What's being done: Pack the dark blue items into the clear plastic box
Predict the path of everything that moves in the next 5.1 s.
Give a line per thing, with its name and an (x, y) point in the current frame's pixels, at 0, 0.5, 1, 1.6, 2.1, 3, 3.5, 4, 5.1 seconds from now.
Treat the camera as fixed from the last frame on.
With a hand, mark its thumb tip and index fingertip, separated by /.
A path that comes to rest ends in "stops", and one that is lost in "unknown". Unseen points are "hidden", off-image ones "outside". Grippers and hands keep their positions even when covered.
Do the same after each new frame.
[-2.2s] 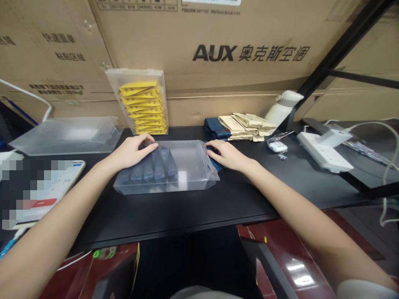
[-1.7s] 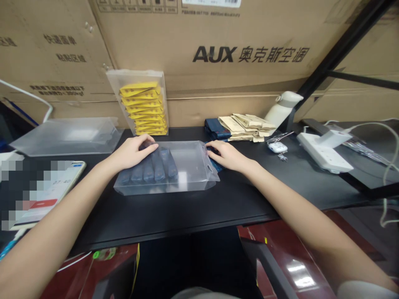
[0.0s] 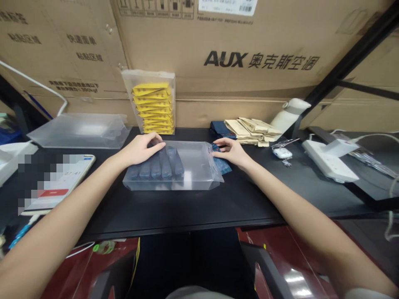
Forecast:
folded dark blue packet: (221, 161) (225, 160) (217, 158) (216, 161) (218, 162) (218, 164) (205, 167) (194, 165) (187, 165)
right hand: (210, 154)/(213, 145) (214, 150)/(215, 144) (212, 148)/(219, 141) (210, 153)/(205, 148) (213, 151)/(212, 151) (214, 157)/(205, 153) (202, 156)/(195, 155) (203, 159)/(197, 153) (207, 171)/(198, 160)

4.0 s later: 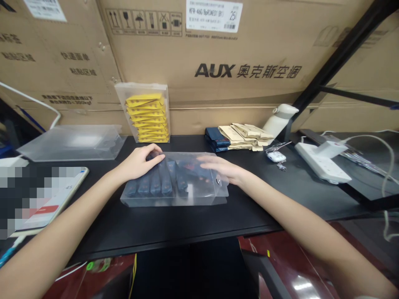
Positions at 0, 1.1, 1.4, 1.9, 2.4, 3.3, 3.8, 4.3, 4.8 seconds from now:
clear plastic box with dark blue packets: (175, 179) (174, 179) (174, 180) (168, 174) stops
folded dark blue packet: (190, 172) (182, 173) (179, 176) (177, 169) stops
right hand: (199, 167)/(192, 160) (202, 179)/(193, 168) (201, 180)/(188, 171) (209, 154)/(209, 153) (216, 150)/(214, 136) (217, 151)/(217, 148) (220, 150)/(215, 144) (221, 150)/(215, 142) (216, 149)/(214, 146)

